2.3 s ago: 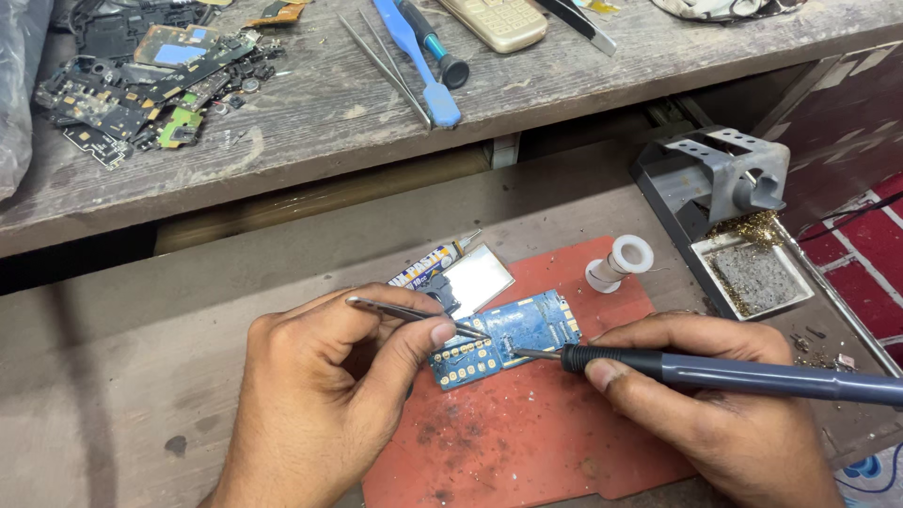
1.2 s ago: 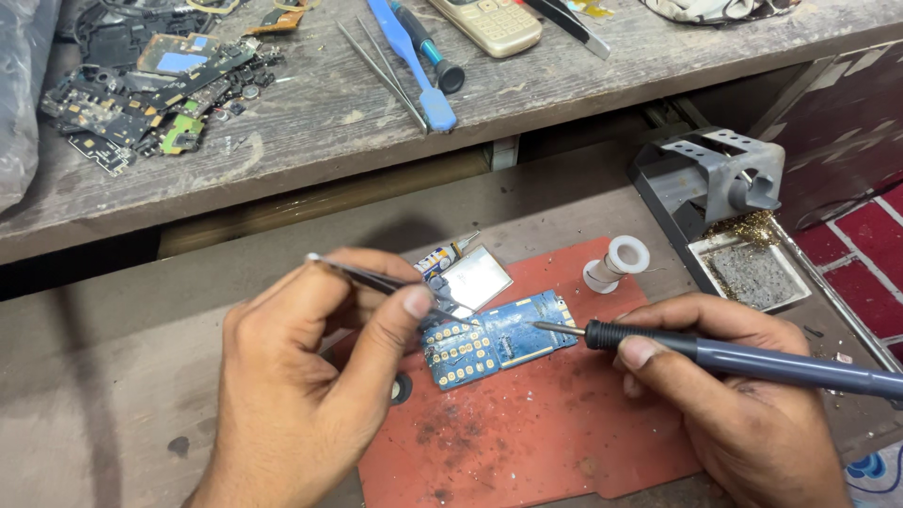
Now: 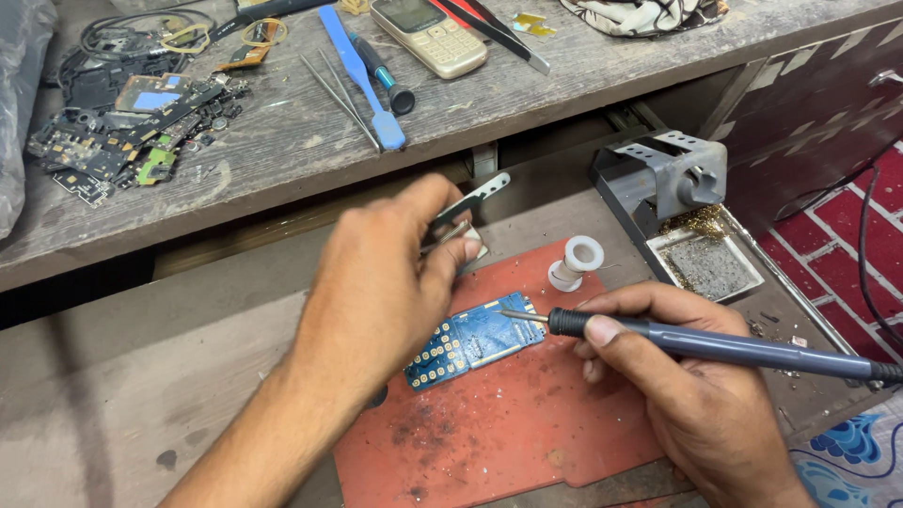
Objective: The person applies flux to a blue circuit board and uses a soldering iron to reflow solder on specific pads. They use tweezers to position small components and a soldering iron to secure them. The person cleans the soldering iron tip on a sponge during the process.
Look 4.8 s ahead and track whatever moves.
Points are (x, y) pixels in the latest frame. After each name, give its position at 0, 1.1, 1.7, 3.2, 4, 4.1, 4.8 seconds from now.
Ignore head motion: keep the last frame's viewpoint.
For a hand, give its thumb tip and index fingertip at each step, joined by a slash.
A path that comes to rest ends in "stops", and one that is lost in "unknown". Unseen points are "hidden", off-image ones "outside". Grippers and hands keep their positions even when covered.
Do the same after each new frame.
black tweezers with perforated silver end: (444, 217) (346, 277) (345, 264) (489, 273) stops
flux paste syringe: (391, 286) (391, 286) (391, 286) (277, 282) (312, 222) (308, 228) (370, 256)
silver-backed phone display: (470, 246) (415, 366) stops
left hand: (467, 243)/(450, 222) (368, 318)/(355, 272) (321, 326)/(344, 254) (267, 308)/(256, 245) (313, 218)/(249, 115) (332, 239)/(241, 115) (394, 276)/(258, 140)

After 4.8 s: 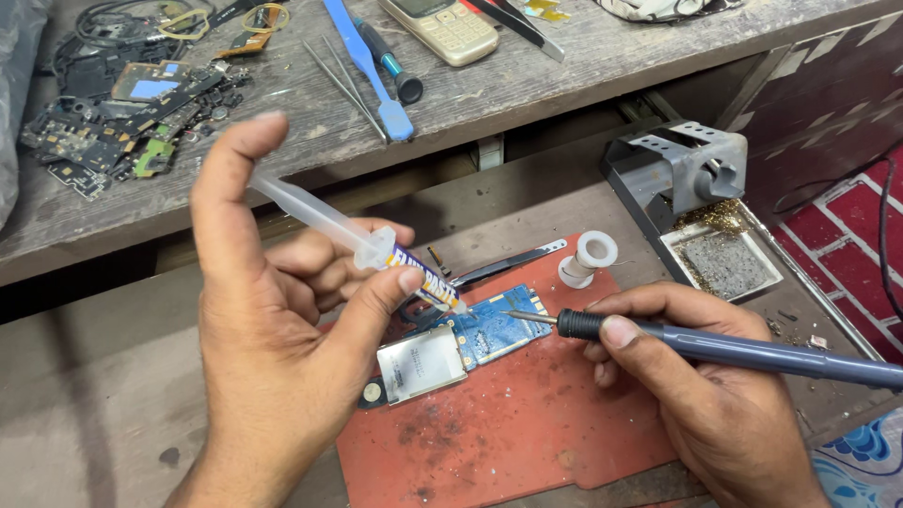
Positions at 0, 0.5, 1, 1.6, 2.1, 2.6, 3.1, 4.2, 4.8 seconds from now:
soldering iron: (701, 346) (699, 347) (698, 346) (699, 345) (699, 345) (699, 346) (698, 347) (748, 332) (744, 332)
flux paste syringe: (375, 251) (390, 269) (395, 273) (359, 249) (325, 291) (354, 283) (317, 314) stops
left hand: (400, 271)/(260, 130) (409, 290)/(302, 159) (411, 291)/(315, 163) (379, 274)/(229, 120) (320, 332)/(326, 191) (325, 331)/(336, 263) (406, 362)/(423, 332) (472, 313)/(459, 293) (504, 265)/(517, 252)
right hand: (619, 328)/(592, 320) (614, 333)/(588, 324) (614, 333)/(588, 323) (615, 332)/(589, 322) (614, 332)/(592, 325) (616, 334)/(593, 325) (616, 333)/(593, 323) (704, 293)/(664, 281) (694, 296)/(654, 288)

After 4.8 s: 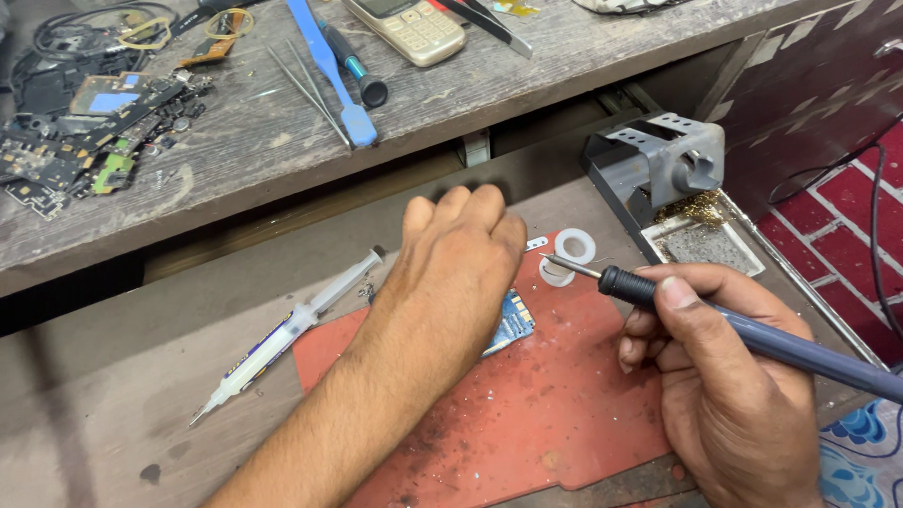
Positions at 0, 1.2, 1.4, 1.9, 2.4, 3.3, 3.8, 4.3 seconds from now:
soldering iron: (731, 323) (697, 337) (696, 336) (696, 338) (696, 339) (693, 343) (673, 363) (672, 367)
silver-backed phone display: hidden (425, 361) (427, 337) (424, 344) (424, 345) (428, 347) stops
left hand: (489, 263)/(503, 251) (427, 396)/(436, 334) (448, 382)/(450, 332) (451, 385)/(460, 347) (448, 389)/(460, 347) (444, 396)/(456, 348) (452, 401)/(460, 359) (453, 405)/(462, 363)
right hand: (680, 289)/(641, 281) (619, 318)/(597, 308) (616, 316)/(596, 305) (618, 323)/(598, 312) (615, 324)/(599, 313) (610, 325)/(594, 301) (586, 370)/(574, 330) (580, 370)/(571, 333)

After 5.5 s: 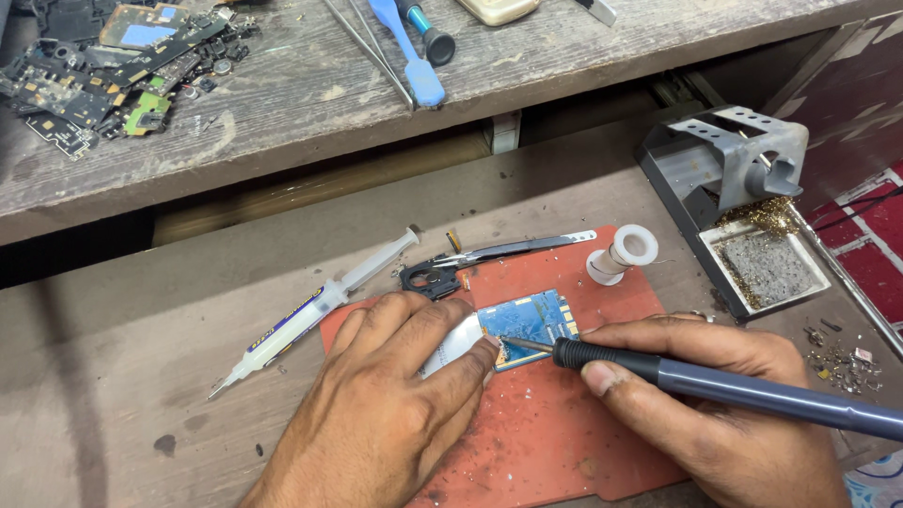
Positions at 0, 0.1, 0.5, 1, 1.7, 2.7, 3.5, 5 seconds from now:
left hand: (472, 401)/(484, 352) (472, 400)/(484, 351) (466, 400)/(484, 347) (467, 405)/(483, 352) (466, 405)/(484, 353) (464, 400)/(482, 352) (451, 412)/(489, 360) (458, 407)/(493, 360)
right hand: (604, 381)/(601, 345) (604, 380)/(601, 344) (601, 379)/(598, 343) (601, 381)/(597, 345) (599, 382)/(595, 346) (617, 366)/(602, 328) (608, 381)/(597, 341) (599, 384)/(596, 348)

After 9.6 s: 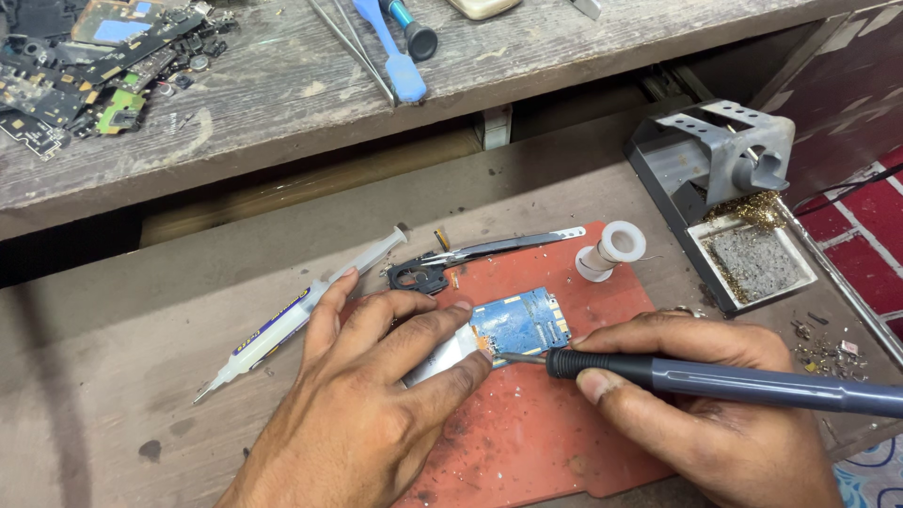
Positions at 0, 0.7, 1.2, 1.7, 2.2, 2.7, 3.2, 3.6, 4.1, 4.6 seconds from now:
soldering iron: (691, 380) (693, 381) (694, 381) (693, 376) (689, 378) (691, 380) (718, 360) (761, 347) (821, 318) (805, 326)
blue circuit board: (497, 330) (497, 330) (497, 330) (497, 330) (497, 330) (497, 330) (497, 330) (501, 332) (535, 364) (532, 391)
silver-backed phone display: (446, 354) (450, 359) (450, 357) (450, 356) (450, 356) (450, 356) (448, 353) (467, 360) hidden hidden
left hand: (451, 406)/(482, 360) (447, 422)/(478, 371) (452, 413)/(480, 373) (453, 410)/(483, 367) (454, 412)/(482, 371) (454, 408)/(482, 368) (450, 405)/(485, 353) (464, 384)/(483, 320) (483, 338)/(507, 335) (503, 354)/(530, 345)
right hand: (599, 390)/(592, 351) (602, 394)/(589, 355) (603, 391)/(588, 354) (600, 383)/(586, 350) (596, 389)/(590, 353) (597, 391)/(584, 353) (623, 365)/(612, 331) (683, 331)/(659, 295) (803, 302)/(774, 285) (787, 300)/(753, 274)

